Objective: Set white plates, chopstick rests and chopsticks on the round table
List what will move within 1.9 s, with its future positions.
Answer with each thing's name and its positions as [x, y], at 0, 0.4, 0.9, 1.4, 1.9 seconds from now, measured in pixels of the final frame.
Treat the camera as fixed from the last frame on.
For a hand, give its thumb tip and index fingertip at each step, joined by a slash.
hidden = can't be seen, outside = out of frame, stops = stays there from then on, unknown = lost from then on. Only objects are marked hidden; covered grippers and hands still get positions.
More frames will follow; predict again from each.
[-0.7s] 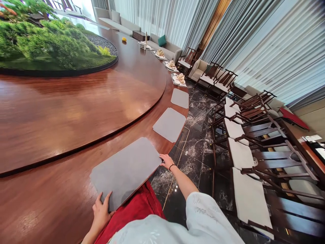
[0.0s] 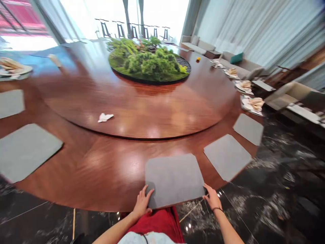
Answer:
gray placemat: [174, 180] [170, 174] stops
crumpled white tissue: [105, 118] [105, 118] [142, 139] [192, 157] [192, 156]
left hand: [148, 212]/[152, 190] [122, 142]/[120, 138] [140, 139]/[142, 137] [171, 182]/[177, 170] [166, 183]/[175, 173]

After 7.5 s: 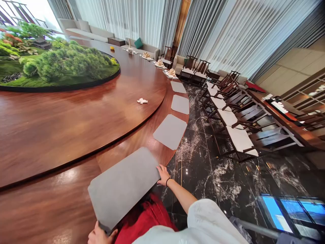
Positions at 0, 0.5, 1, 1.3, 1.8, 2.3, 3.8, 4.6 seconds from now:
gray placemat: [124, 186] [128, 181] [130, 180] [132, 173] [122, 171] stops
left hand: [112, 224]/[97, 221] [113, 220]/[100, 214] [114, 220]/[102, 211] outside/[88, 239] outside unknown
right hand: [158, 184]/[156, 167] [162, 175]/[158, 164] [165, 170]/[158, 163] [145, 180]/[142, 170] outside/[33, 234] outside outside outside

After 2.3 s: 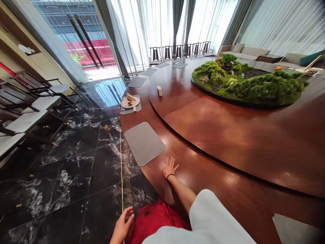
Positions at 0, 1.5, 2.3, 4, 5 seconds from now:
gray placemat: [145, 142] [184, 198] [205, 212] hidden [199, 167]
round wooden turntable with miniature garden: [244, 88] [244, 88] [244, 88] [219, 79] [229, 86]
left hand: [134, 215]/[133, 210] [158, 197]/[160, 179] [170, 208]/[173, 191] [164, 115]/[165, 113] unknown
right hand: [165, 168]/[168, 160] [214, 239]/[229, 234] outside [215, 160]/[212, 163] [264, 173]/[275, 180]

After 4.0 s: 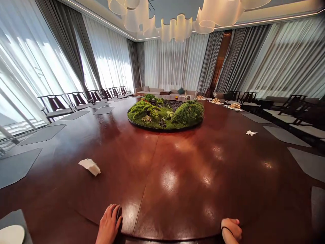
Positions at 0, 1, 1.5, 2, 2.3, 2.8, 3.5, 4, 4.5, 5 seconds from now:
gray placemat: [104, 110] [104, 110] [104, 110] [104, 110] [104, 110] [104, 110] [98, 191] outside outside outside
round wooden turntable with miniature garden: [166, 117] [171, 119] [170, 119] [169, 118] [169, 118] [152, 118] [153, 118] [159, 115] stops
right hand: [237, 221]/[231, 223] [264, 189]/[272, 189] unknown

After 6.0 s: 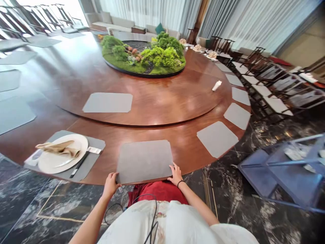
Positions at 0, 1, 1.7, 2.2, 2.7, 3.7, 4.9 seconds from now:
gray placemat: [145, 161] [145, 162] [153, 158] stops
left hand: [119, 183]/[118, 173] [119, 182]/[118, 173] [199, 171]/[195, 168] [207, 152]/[204, 155] unknown
right hand: [168, 179]/[169, 166] [169, 180]/[171, 166] [223, 183]/[224, 178] [231, 150]/[231, 145] [231, 138]/[230, 135] [227, 152]/[222, 144] [230, 155]/[225, 146]

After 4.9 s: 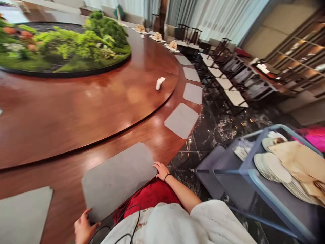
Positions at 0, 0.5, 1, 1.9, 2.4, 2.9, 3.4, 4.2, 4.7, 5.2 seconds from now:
gray placemat: [192, 94] [192, 94] [192, 94] [192, 94] [192, 94] [192, 94] [192, 94] [194, 98] stops
gray placemat: [181, 120] [181, 120] [183, 123] [178, 129] [177, 131] [173, 136] stops
gray placemat: [119, 180] [141, 160] stops
right hand: [157, 178]/[153, 167] [194, 152]/[192, 147] [197, 117]/[196, 114] [196, 123]/[189, 118] [196, 123]/[190, 119] [199, 125]/[193, 118] [213, 99]/[211, 98] [202, 93]/[200, 92] stops

